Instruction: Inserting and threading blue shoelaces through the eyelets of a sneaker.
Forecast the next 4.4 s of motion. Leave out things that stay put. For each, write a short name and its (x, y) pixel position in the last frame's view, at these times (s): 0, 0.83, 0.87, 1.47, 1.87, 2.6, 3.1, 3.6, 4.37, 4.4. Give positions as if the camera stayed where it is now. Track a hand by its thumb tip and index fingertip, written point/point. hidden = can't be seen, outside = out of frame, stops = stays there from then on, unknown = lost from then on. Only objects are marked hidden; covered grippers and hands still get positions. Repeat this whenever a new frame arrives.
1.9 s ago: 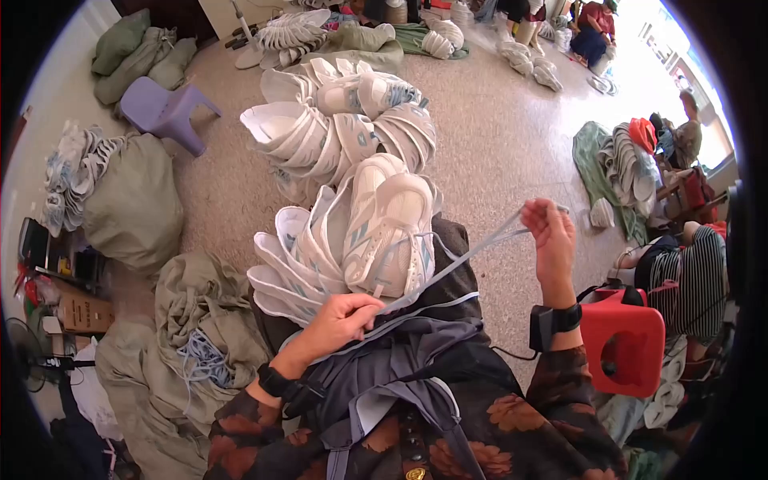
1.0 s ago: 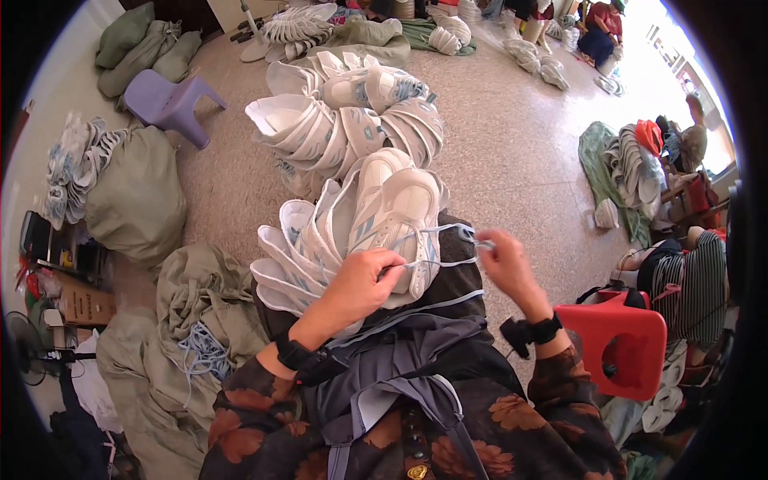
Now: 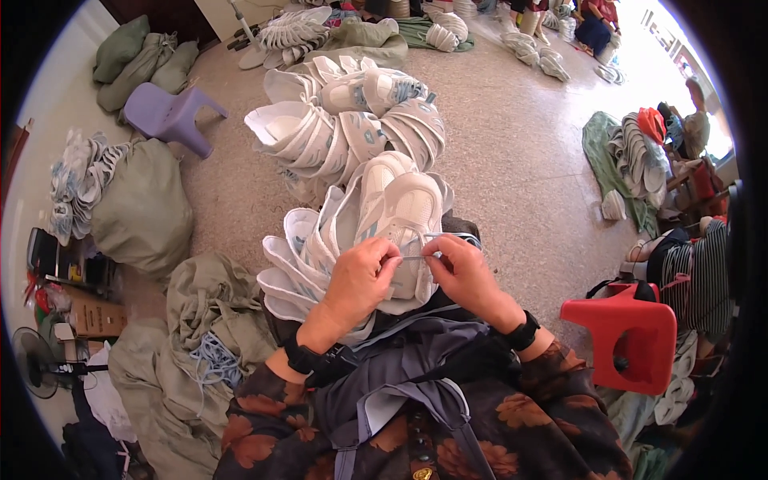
light blue shoelace: (422, 248) (413, 230) (411, 230) (410, 236) (410, 239) (403, 237) (388, 245) (388, 231) (441, 212) (442, 212)
left hand: (396, 260)/(394, 255) (390, 258)/(387, 243) (386, 240)/(380, 224) (401, 227)/(401, 207) (402, 227)/(403, 206) (399, 219)/(399, 200) (362, 234)/(352, 219) (362, 227)/(360, 223) (369, 221)/(371, 225) (367, 218)/(369, 221)
right hand: (431, 259)/(426, 251) (423, 237)/(424, 242) (423, 238)/(424, 244) (414, 242)/(416, 249) (414, 244)/(415, 253) (412, 244)/(415, 240) (409, 232)/(404, 223) (400, 210)/(399, 199) (556, 184)/(542, 183) (555, 188)/(541, 189)

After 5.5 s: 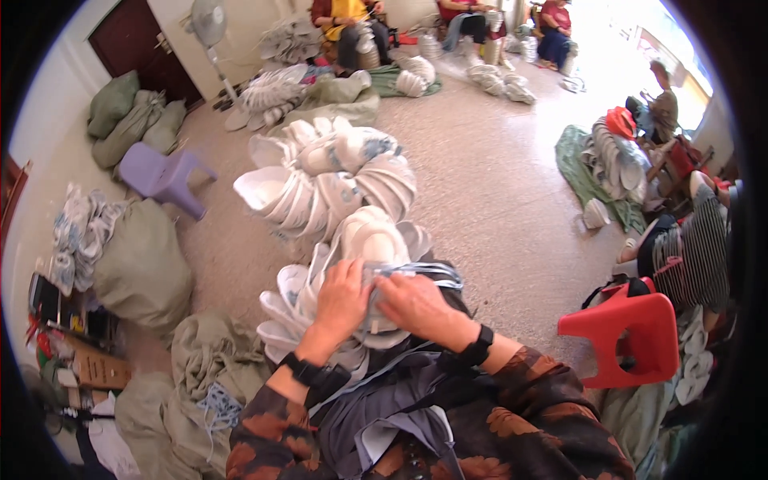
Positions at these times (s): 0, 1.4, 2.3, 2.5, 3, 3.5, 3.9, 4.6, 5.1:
light blue shoelace: (406, 270) (410, 272) (415, 270) (417, 269) (413, 270) (397, 282) (385, 274) (406, 275) (389, 281)
left hand: (367, 281)/(363, 266) (353, 277)/(357, 267) (356, 278)/(357, 269) (355, 278)/(357, 268) (355, 278)/(356, 274) (360, 284)/(354, 280) (362, 282)/(357, 273) (375, 315)/(372, 308) (358, 339)/(355, 335)
right hand: (385, 301)/(381, 284) (377, 295)/(376, 290) (367, 279)/(370, 271) (364, 278)/(368, 269) (368, 286)/(370, 277) (381, 357)/(389, 349) (403, 293)/(400, 307) (454, 271)/(452, 269) (363, 326)/(358, 319)

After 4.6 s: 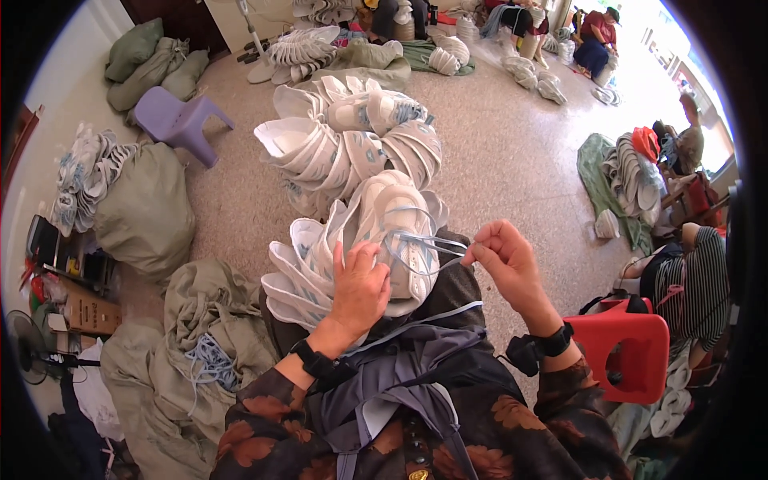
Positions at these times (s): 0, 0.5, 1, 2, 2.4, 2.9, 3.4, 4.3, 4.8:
light blue shoelace: (426, 244) (412, 245) (370, 295) (408, 251) (414, 249) (390, 312) (431, 306) (399, 256) (391, 239)
white sneaker upper with blue trim: (398, 246) (400, 243) (400, 243) (400, 243) (399, 248) (400, 246) (397, 245) (387, 243) (383, 244)
left hand: (386, 281)/(384, 273) (370, 302)/(369, 297) (313, 309)/(312, 304) (372, 303)/(374, 298) (406, 283)/(374, 234) (410, 264)/(376, 227) (431, 331)/(435, 302) (420, 294)/(423, 284) (416, 292)/(420, 285)
right hand: (477, 246)/(475, 244) (378, 288)/(374, 280) (408, 278)/(404, 267) (392, 310)/(387, 301) (414, 311)/(405, 310) (362, 478)/(349, 476) (570, 296)/(552, 297) (382, 223)/(385, 221) (400, 211)/(394, 205)

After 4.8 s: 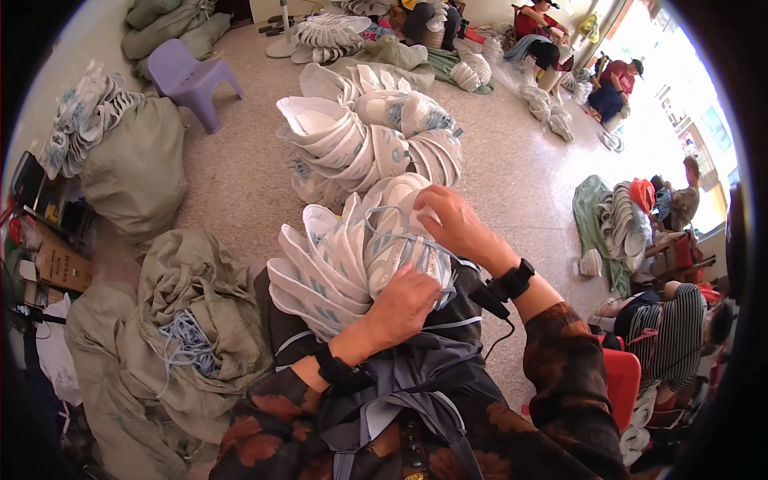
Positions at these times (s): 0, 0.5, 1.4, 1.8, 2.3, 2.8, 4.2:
light blue shoelace: (414, 242) (434, 299) (437, 250) (428, 266) (420, 244) (422, 252) (430, 290)
left hand: (431, 299)/(437, 292) (482, 411)/(476, 422) (448, 305)/(445, 300) (446, 294)/(443, 289) (446, 294)/(443, 289) (445, 294)/(443, 289) (466, 364)/(456, 386)
right hand: (427, 217)/(422, 209) (436, 223)/(425, 213) (472, 250)/(468, 245) (411, 236)/(414, 234) (395, 212)/(397, 209) (413, 231)/(415, 228) (436, 220)/(436, 207)

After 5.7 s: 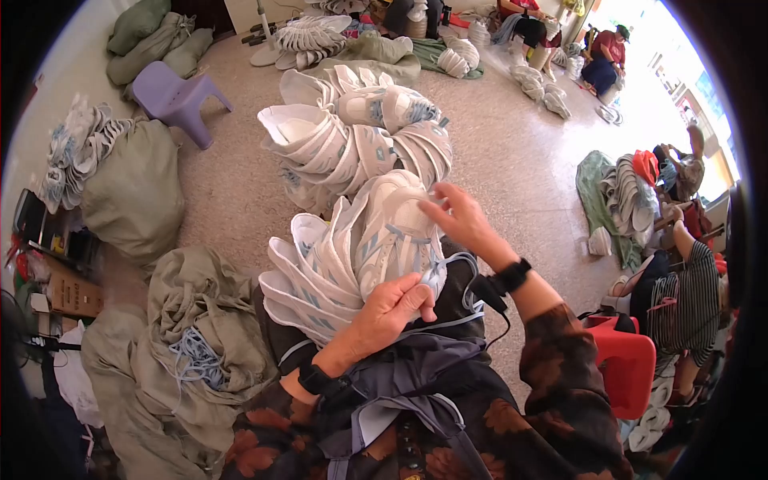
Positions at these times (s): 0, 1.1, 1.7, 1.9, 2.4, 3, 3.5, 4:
light blue shoelace: (425, 258) (438, 295) (417, 267) (414, 267) (415, 269) (415, 261) (417, 272) (409, 310)
left hand: (430, 288)/(427, 305) (448, 362)/(444, 353) (398, 293)/(390, 289) (394, 286)/(388, 284) (393, 288)/(388, 285) (394, 290)/(389, 286) (399, 293)/(404, 304) (401, 353)/(409, 373)
right hand: (426, 207)/(436, 194) (404, 230)/(407, 230) (402, 227)/(406, 226) (407, 227)/(410, 225) (399, 228)/(408, 229) (422, 239)/(424, 235) (422, 203)/(434, 200) (401, 201)/(413, 194)

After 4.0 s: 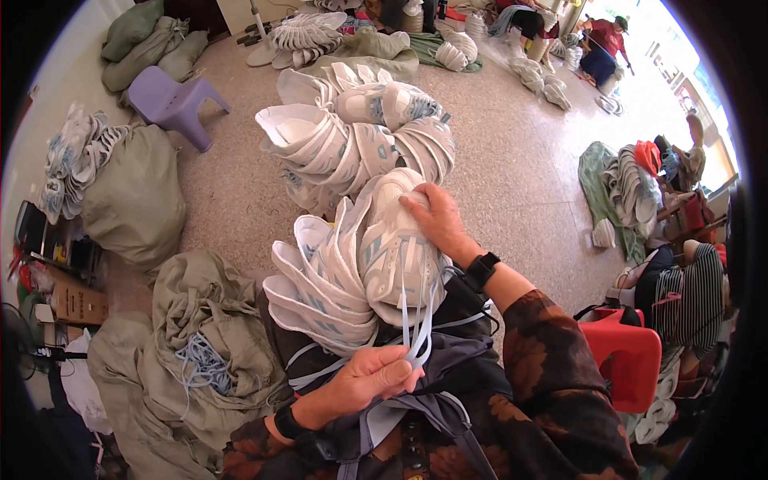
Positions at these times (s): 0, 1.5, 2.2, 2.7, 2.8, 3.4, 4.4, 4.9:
light blue shoelace: (415, 314) (494, 287) (551, 191) (407, 247) (398, 236) (335, 208) (274, 327) (301, 365)
white sneaker upper with blue trim: (403, 254) (405, 232) (401, 250) stops
left hand: (409, 358)/(417, 377) (557, 261)/(534, 290) (678, 116)/(654, 171) (416, 22)/(435, 56) (402, 7)/(422, 38) outside unknown
right hand: (404, 200)/(416, 192) (413, 263)/(403, 230) (473, 225)/(455, 209) (412, 355)/(408, 355) (413, 361)/(408, 360) (411, 358)/(406, 358) (413, 356)/(412, 357) (447, 298)/(440, 273)

